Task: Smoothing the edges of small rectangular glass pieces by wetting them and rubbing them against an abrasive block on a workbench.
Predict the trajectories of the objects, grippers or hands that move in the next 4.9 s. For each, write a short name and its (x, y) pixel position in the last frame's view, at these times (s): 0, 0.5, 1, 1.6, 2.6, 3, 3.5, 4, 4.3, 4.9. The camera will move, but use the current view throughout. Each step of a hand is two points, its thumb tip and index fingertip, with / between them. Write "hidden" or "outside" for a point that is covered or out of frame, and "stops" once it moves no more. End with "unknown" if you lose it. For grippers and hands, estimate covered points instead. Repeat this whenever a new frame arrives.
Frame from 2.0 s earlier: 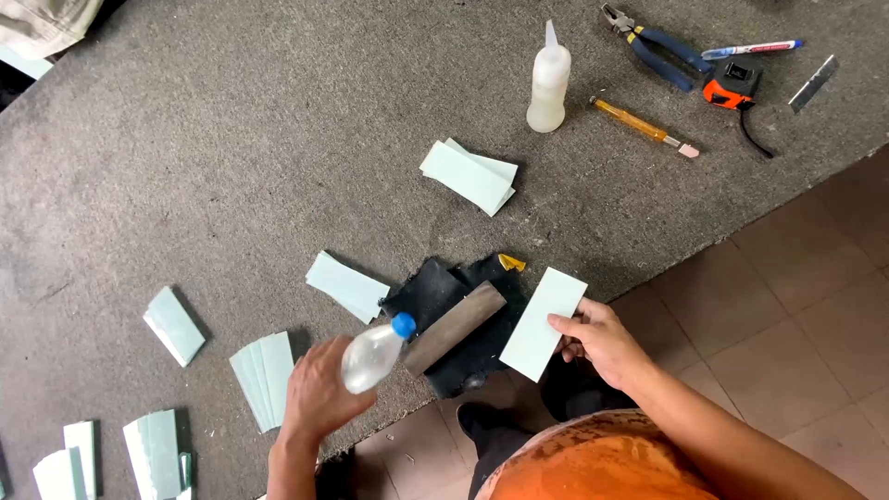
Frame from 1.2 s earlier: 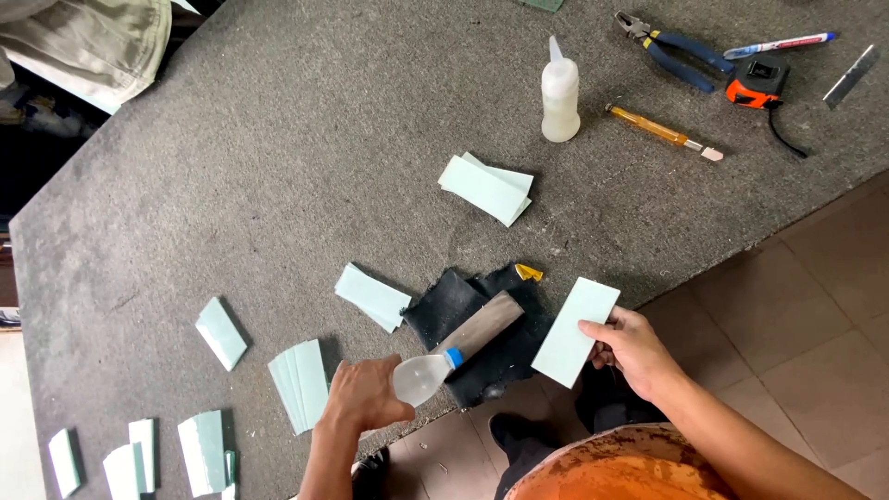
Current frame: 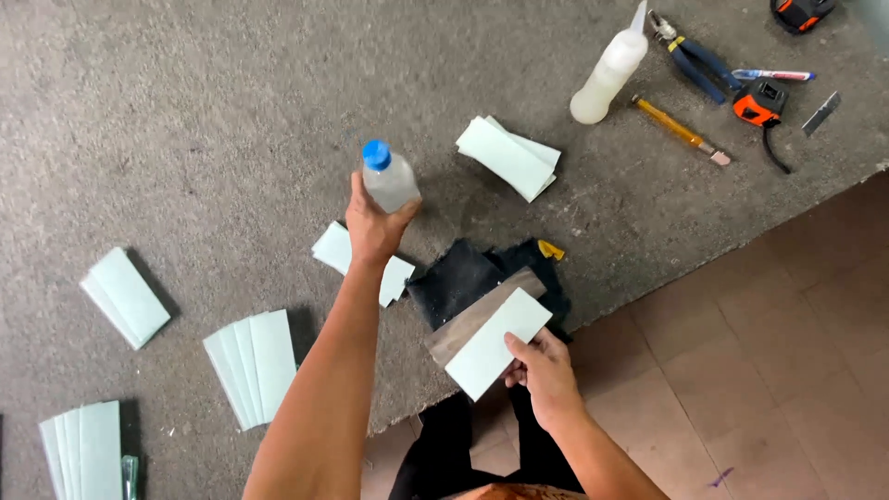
small rectangular white glass piece: (497, 343) (523, 317) (491, 350) (513, 336) (545, 299) (511, 331) (548, 303) (488, 329) (483, 351) (495, 336)
left hand: (419, 202)/(377, 174) (396, 310)/(384, 312) (400, 311)/(387, 322) (399, 308)/(386, 317) (405, 311)/(389, 320) (411, 312)/(395, 322) unknown
right hand: (509, 338)/(505, 335) (530, 310)/(535, 314) (498, 342)/(504, 350) (523, 320)/(528, 319) (543, 305)/(546, 309) (520, 325)/(520, 325) (487, 227)/(489, 234) (484, 342)/(487, 329) (491, 340)/(490, 337) (504, 324)/(510, 335)

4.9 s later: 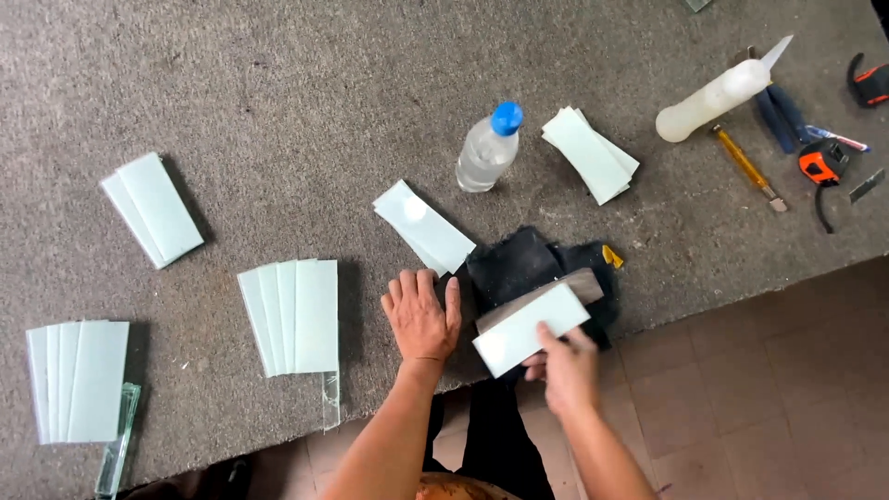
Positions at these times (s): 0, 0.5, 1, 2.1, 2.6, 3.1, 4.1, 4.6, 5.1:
small rectangular white glass piece: (531, 329) (592, 304) (528, 334) (675, 289) (545, 337) (536, 335) (549, 321) (573, 312) (528, 336)
left hand: (457, 283)/(435, 287) (457, 282)/(436, 287) (458, 282)/(436, 286) (460, 281)/(438, 284) (509, 345)/(508, 353) (503, 351)/(497, 358) (435, 297)/(416, 297) stops
right hand: (544, 320)/(544, 330) (605, 301)/(607, 312) (535, 327)/(536, 335) (683, 297)/(684, 300) (561, 355)/(540, 341) (543, 338)/(534, 342) (550, 319)/(552, 323) (573, 311)/(572, 314) (529, 333)/(531, 336)

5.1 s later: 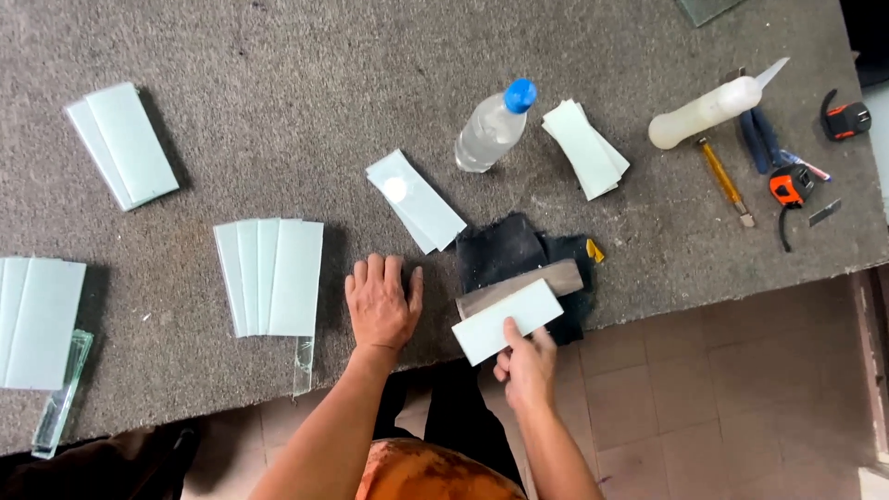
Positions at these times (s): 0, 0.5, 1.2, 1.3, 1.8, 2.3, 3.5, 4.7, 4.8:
clear water bottle with blue cap: (492, 129) (492, 129) (492, 129) (492, 129) (492, 129) (492, 129) (454, 320) (511, 140) (508, 142)
small rectangular white glass piece: (507, 321) (565, 293) (551, 299) (556, 302) (656, 287) (593, 350) (572, 336) (547, 313) (514, 330)
left hand: (419, 271)/(400, 273) (418, 271)/(399, 273) (418, 272)/(399, 274) (419, 271)/(401, 273) (420, 271)/(401, 273) (422, 266)/(396, 260) (436, 356)/(416, 305) (517, 172)/(493, 125) (517, 174)/(488, 122)
right hand: (508, 317)/(509, 321) (567, 293)/(568, 296) (551, 298)/(553, 301) (556, 301)/(555, 305) (660, 284)/(664, 297) (572, 344)/(593, 324) (553, 357)/(577, 317) (533, 337)/(551, 300) (504, 358)/(515, 315)

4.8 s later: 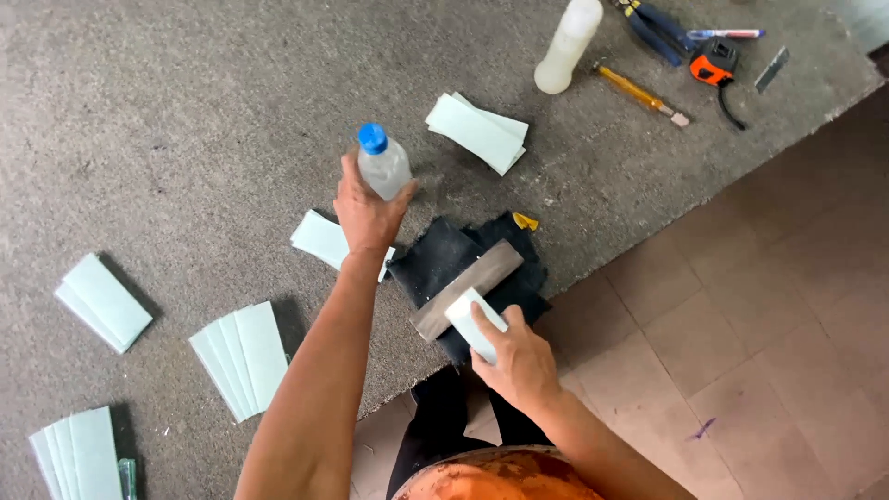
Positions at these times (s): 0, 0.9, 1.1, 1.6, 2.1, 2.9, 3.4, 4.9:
small rectangular white glass piece: (476, 324) (512, 290) (488, 309) (506, 283) (485, 304) (508, 280) (464, 328) (493, 336)
left hand: (415, 184)/(365, 154) (375, 309)/(348, 299) (381, 308)/(348, 298) (375, 307)/(346, 298) stops
right hand: (476, 353)/(473, 309) (501, 320)/(514, 276) (481, 340)/(487, 296) (499, 312)/(509, 268) (481, 335)/(485, 290) (501, 309)/(510, 265) (464, 358)/(460, 313) (494, 331)/(507, 297)

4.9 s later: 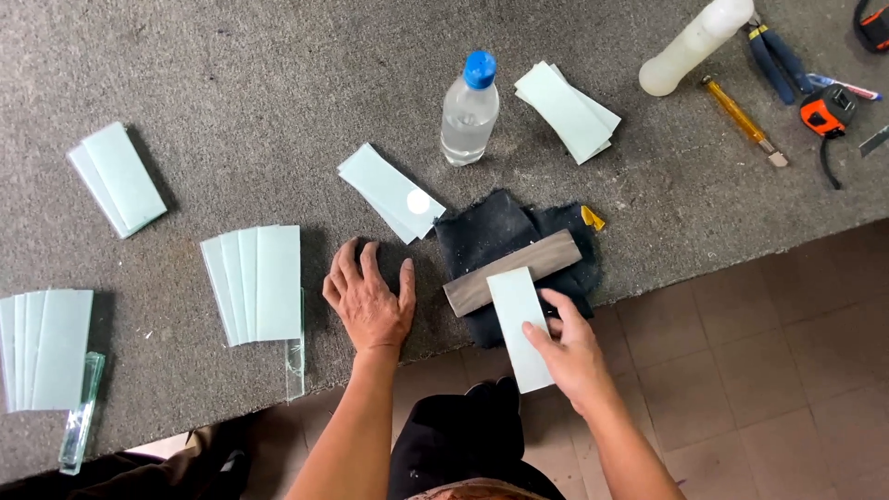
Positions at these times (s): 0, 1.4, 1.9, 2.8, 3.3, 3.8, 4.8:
small rectangular white glass piece: (524, 329) (530, 293) (510, 298) (512, 309) (569, 282) (573, 277) (526, 309)
right hand: (528, 324)/(547, 293) (528, 331)/(529, 276) (512, 337)/(509, 276) (521, 347)/(512, 284) (556, 318)/(573, 259) (553, 305)/(570, 259) (523, 348)/(525, 284)

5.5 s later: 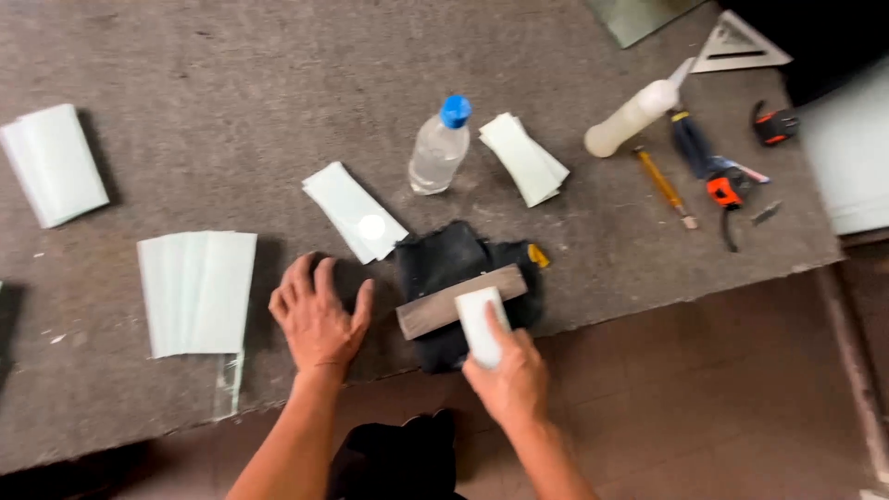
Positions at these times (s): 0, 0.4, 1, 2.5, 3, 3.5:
small rectangular white glass piece: (483, 326) (538, 321) (583, 269) hidden hidden (471, 305)
right hand: (471, 358)/(489, 308) (536, 304)/(556, 289) (587, 269)/(583, 275) unknown

